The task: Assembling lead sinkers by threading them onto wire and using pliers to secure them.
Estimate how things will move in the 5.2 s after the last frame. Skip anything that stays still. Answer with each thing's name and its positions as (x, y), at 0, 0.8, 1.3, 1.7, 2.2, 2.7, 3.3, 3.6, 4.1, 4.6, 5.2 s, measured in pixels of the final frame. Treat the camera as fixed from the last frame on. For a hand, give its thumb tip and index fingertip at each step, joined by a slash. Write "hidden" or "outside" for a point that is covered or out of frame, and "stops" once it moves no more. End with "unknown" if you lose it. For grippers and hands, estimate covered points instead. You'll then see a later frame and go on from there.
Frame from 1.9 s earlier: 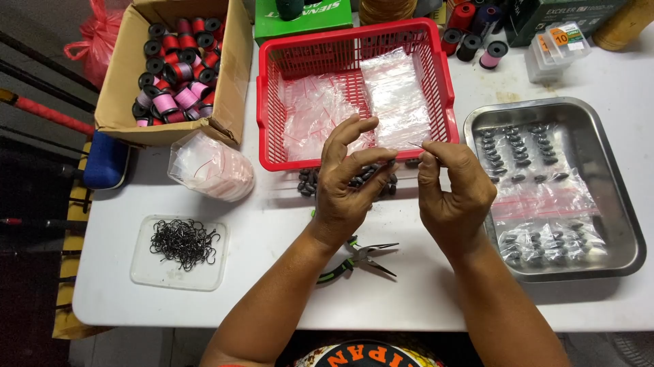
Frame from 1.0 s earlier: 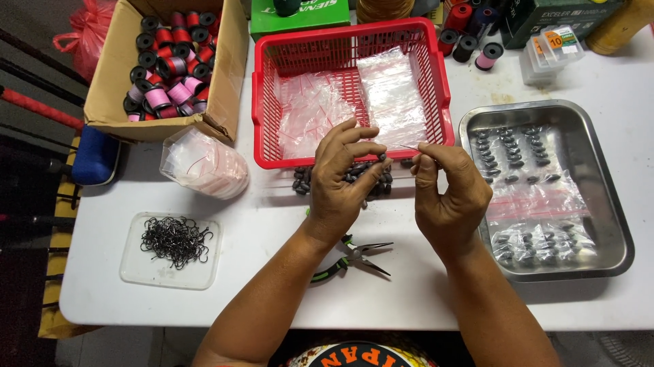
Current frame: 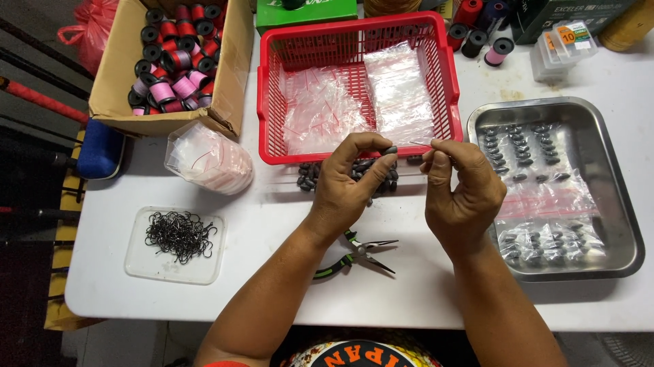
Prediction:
gray oval lead sinker: (389, 151) (393, 156) (393, 161) (391, 159) (392, 164) (387, 174) stops
thin metal wire: (421, 144) (421, 144) (420, 144) (413, 153) (404, 164) (394, 170) stops
left hand: (394, 157)/(390, 143) (400, 160)/(397, 150) (401, 166)/(393, 155) (399, 163)/(392, 154) (397, 169)/(390, 158) (387, 179)/(382, 166) stops
right hand: (444, 151)/(433, 143) (442, 150)/(433, 142) (439, 150)/(431, 142) (437, 170)/(430, 159) (428, 168)/(417, 164) (413, 162)/(395, 167) (407, 165)/(392, 171) (425, 162)/(407, 169) (420, 164)/(403, 171) stops

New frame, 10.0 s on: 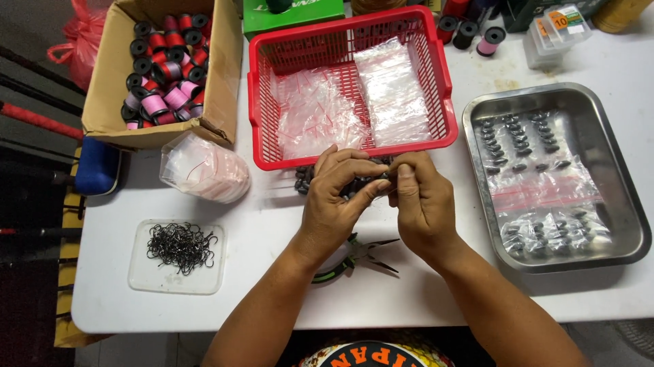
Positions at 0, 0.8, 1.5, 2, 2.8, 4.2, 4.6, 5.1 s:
thin metal wire: (396, 171) (398, 172) (400, 169) (396, 171) hidden (382, 199) (382, 199) (392, 171)
right hand: (408, 165)/(388, 175) (427, 162)/(404, 170) (431, 159)/(406, 166) (422, 163)/(398, 171) (411, 166)/(389, 174) (411, 168)/(390, 177) (413, 165)/(391, 172) (418, 162)/(398, 172)

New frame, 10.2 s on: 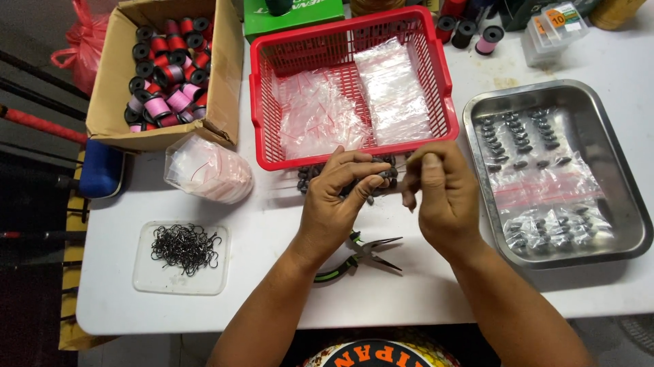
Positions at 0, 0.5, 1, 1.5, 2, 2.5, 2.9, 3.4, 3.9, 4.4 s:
thin metal wire: (399, 167) (387, 198) (383, 198) (395, 170) (396, 169) (397, 168) (398, 168) (398, 169) (384, 198) (382, 198)
right hand: (432, 154)/(408, 163) (426, 160)/(405, 166) (409, 167)/(390, 175) (421, 157)/(401, 161) (407, 166)/(388, 175) (409, 166)/(391, 175) (426, 158)/(404, 164) (424, 159)/(403, 167) (415, 165)/(393, 170) (414, 165)/(393, 173)

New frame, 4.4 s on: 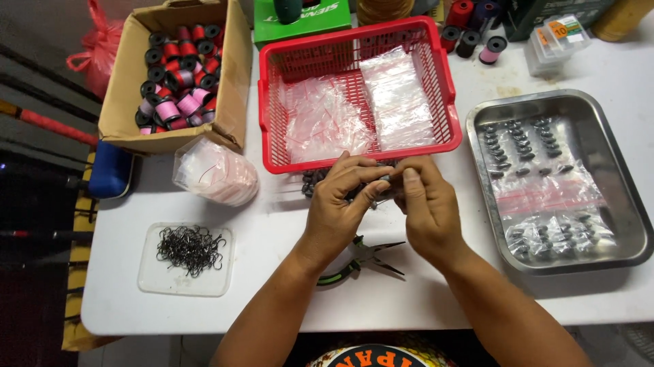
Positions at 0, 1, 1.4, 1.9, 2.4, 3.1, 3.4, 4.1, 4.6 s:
thin metal wire: (384, 200) hidden hidden (396, 173) (384, 202) (386, 201) (385, 202) (383, 202) hidden

